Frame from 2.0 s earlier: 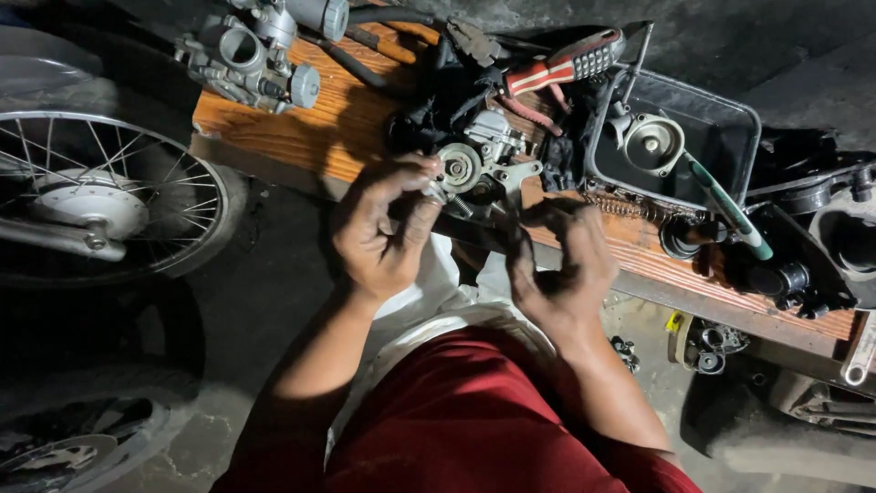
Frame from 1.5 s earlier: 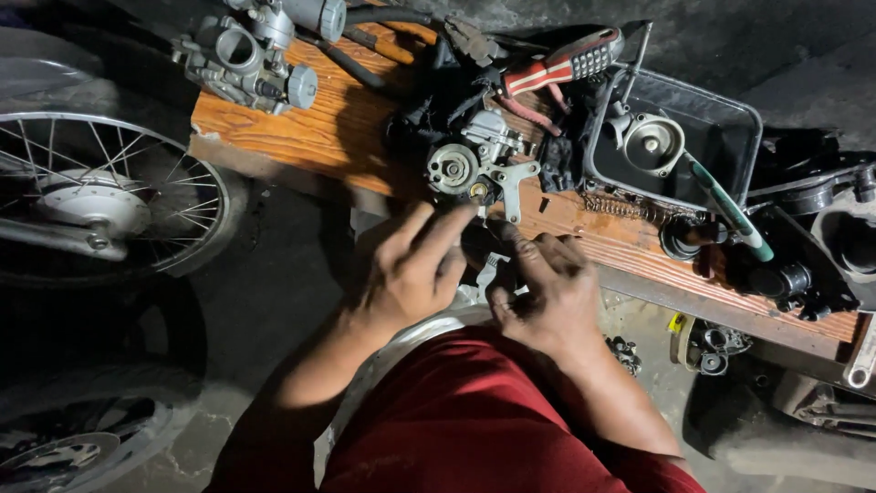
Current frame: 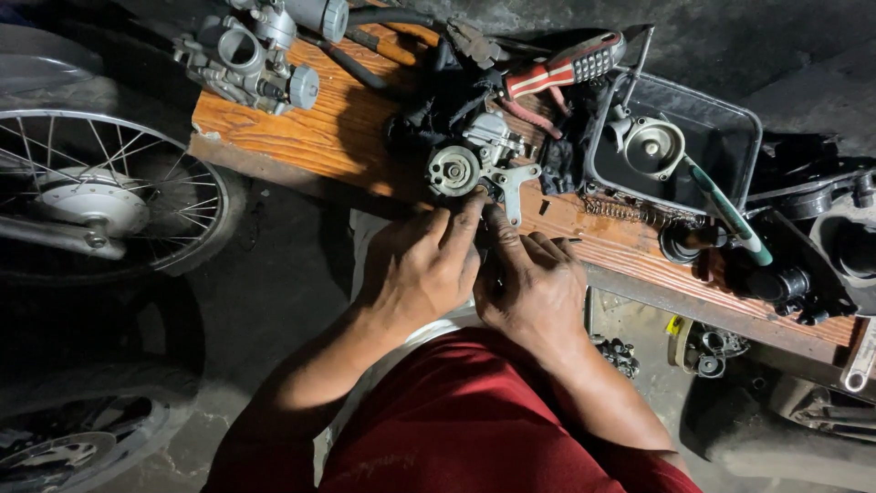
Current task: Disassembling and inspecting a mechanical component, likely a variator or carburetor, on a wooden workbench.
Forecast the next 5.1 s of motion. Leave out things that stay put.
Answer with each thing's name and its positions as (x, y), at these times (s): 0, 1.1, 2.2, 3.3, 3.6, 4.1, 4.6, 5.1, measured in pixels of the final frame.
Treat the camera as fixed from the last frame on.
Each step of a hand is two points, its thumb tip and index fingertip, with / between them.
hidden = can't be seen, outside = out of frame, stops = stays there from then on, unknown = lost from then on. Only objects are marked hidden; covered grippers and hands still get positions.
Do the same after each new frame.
small silver metal cover: hidden hidden (475, 239) (481, 253) (481, 253) (480, 260) (485, 262) (479, 257)
small coil spring: hidden hidden (486, 237) hidden hidden hidden (499, 259) (495, 260)
left hand: (466, 237)/(488, 204) (476, 243)/(492, 199) (489, 271)/(498, 178) (500, 272)/(519, 208) (494, 276)/(516, 211) (470, 268)/(511, 209) (504, 277)/(525, 221) (484, 284)/(498, 208)
right hand: (493, 261)/(487, 207) (519, 268)/(513, 243) (512, 255)/(509, 240) (510, 256)/(508, 253) (500, 251)/(504, 245) (499, 251)/(505, 255) (514, 266)/(514, 258) (509, 266)/(509, 259)

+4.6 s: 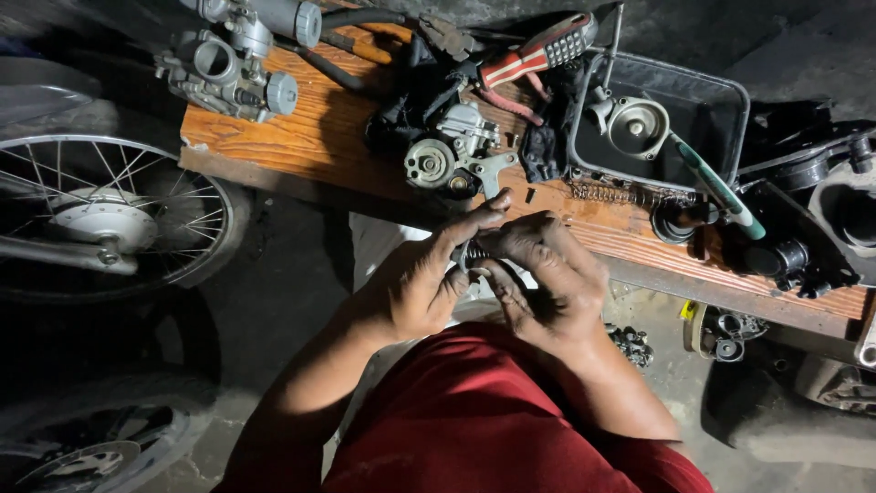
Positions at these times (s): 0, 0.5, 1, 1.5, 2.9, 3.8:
small silver metal cover: (463, 255) (459, 250) (463, 252) (465, 252) (455, 195) (457, 191)
left hand: (481, 269)/(500, 211) (466, 277)/(474, 201) (482, 276)/(482, 224) (483, 269)/(487, 219) (455, 209)/(458, 171) (459, 203)/(464, 170)
right hand: (492, 257)/(492, 249) (488, 257)/(487, 250) (491, 260)/(493, 247) (486, 250)/(486, 241) (512, 224)/(516, 198) (506, 222)/(511, 200)

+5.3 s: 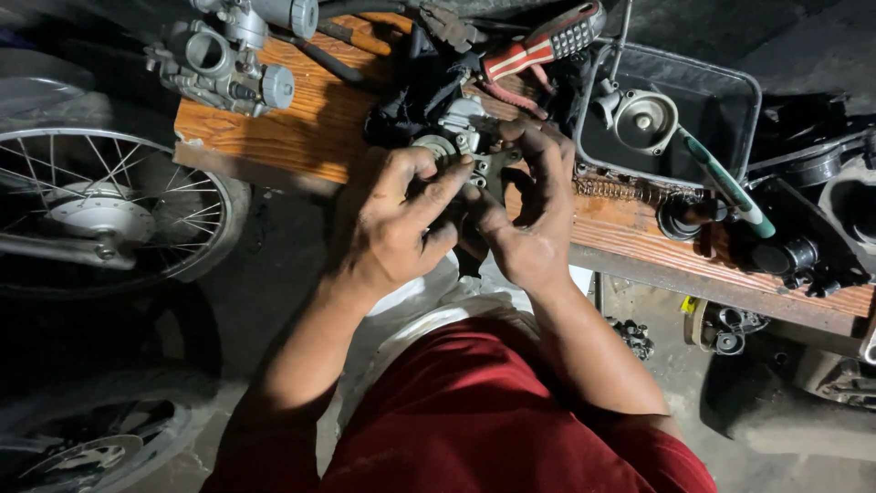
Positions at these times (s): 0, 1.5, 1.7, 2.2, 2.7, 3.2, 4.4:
small silver metal cover: (478, 173) (480, 180) (480, 178) (485, 181) (505, 183) (536, 189) (548, 235)
left hand: (456, 202)/(477, 165) (450, 206)/(476, 185) (450, 209)/(469, 193) (454, 212)/(454, 205) (458, 221)/(453, 201) (472, 217)/(471, 195) (498, 224)/(525, 203)
right hand: (465, 185)/(503, 129) (482, 195)/(501, 160) (474, 191)/(499, 160) (464, 187)/(486, 170) (494, 189)/(508, 184) (542, 196)/(556, 188) (564, 243)/(570, 218)

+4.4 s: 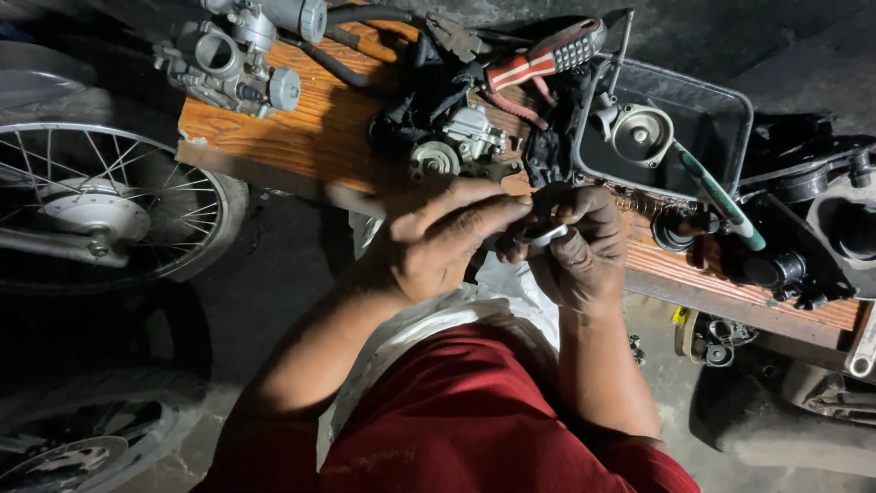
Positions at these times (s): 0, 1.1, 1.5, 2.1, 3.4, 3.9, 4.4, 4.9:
small silver metal cover: (547, 236) (543, 214) (538, 206) (530, 213) (523, 222) (536, 231) (530, 234) (525, 237)
small coil spring: hidden (535, 217) hidden hidden hidden hidden (512, 241) hidden
left hand: (499, 224)/(526, 203) (504, 220)/(527, 210) (515, 224)/(532, 212) (513, 220)/(532, 210) (522, 248)/(550, 236) (516, 249)/(536, 222) (518, 249)/(519, 233) (503, 255)/(518, 242)
right hand: (564, 243)/(570, 219) (545, 241)/(549, 194) (545, 237)/(549, 189) (526, 241)/(531, 199) (534, 251)/(528, 219) (521, 258)/(534, 222) (523, 263)/(529, 229) (514, 263)/(520, 231)

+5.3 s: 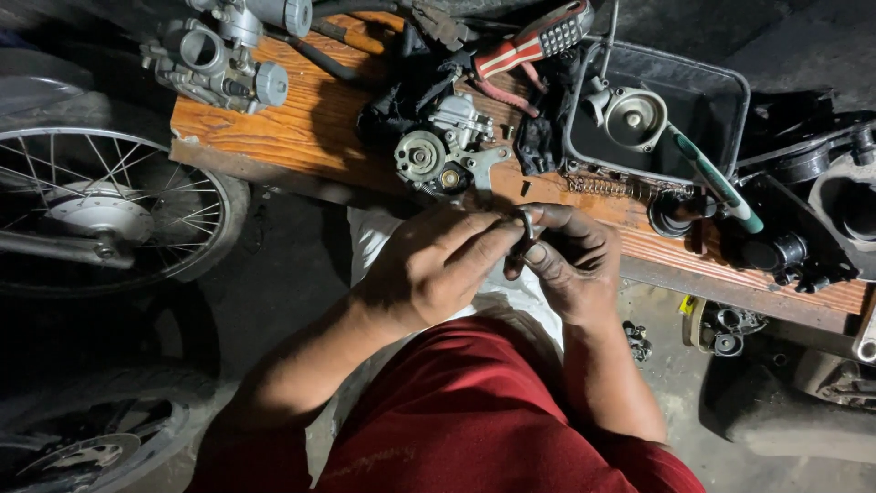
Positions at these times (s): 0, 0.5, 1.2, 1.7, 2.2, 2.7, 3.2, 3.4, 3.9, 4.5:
small silver metal cover: (526, 226) (528, 231) (516, 227) (506, 212) (482, 185) (476, 180) (477, 175) (469, 168) hidden hidden
left hand: (501, 233)/(522, 226) (483, 251)/(507, 240) (481, 226)/(514, 213) (481, 212)/(503, 191) (460, 193)/(479, 147) (451, 186)/(464, 142) (445, 185)/(472, 149) (442, 177)/(468, 142) (449, 177)/(471, 154) (450, 195)/(450, 161)
right hand: (517, 251)/(523, 220) (519, 256)/(530, 227) (506, 248)/(515, 217) (492, 235)/(515, 197) (469, 205)/(495, 174) (462, 197)/(491, 167) (461, 194)/(489, 170) (461, 178)/(486, 161) (450, 181)/(477, 160) (458, 174)/(491, 173)

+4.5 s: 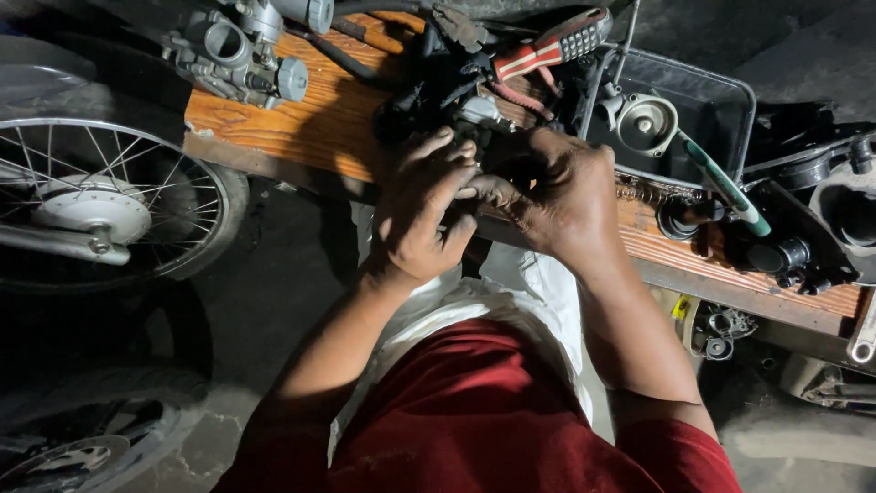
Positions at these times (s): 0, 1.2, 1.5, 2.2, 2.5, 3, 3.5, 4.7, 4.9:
carburetor with round pulley and bracket: (469, 131) (482, 141) (483, 141) (483, 139) (484, 139) (488, 137) (485, 135) stops
left hand: (471, 194)/(476, 160) (482, 193)/(475, 169) (484, 194)/(478, 168) (481, 193)/(475, 167) (484, 195)/(477, 169) (482, 194)/(480, 169) (484, 193)/(483, 169) (479, 197)/(483, 178) (480, 198)/(485, 179)
right hand: (478, 173)/(510, 173) (518, 191)/(513, 183) (491, 190)/(498, 174) (475, 184)/(483, 170) (477, 186)/(486, 175) (483, 191)/(495, 179) (514, 203)/(509, 183) (529, 201)/(528, 185) (523, 201)/(521, 187)

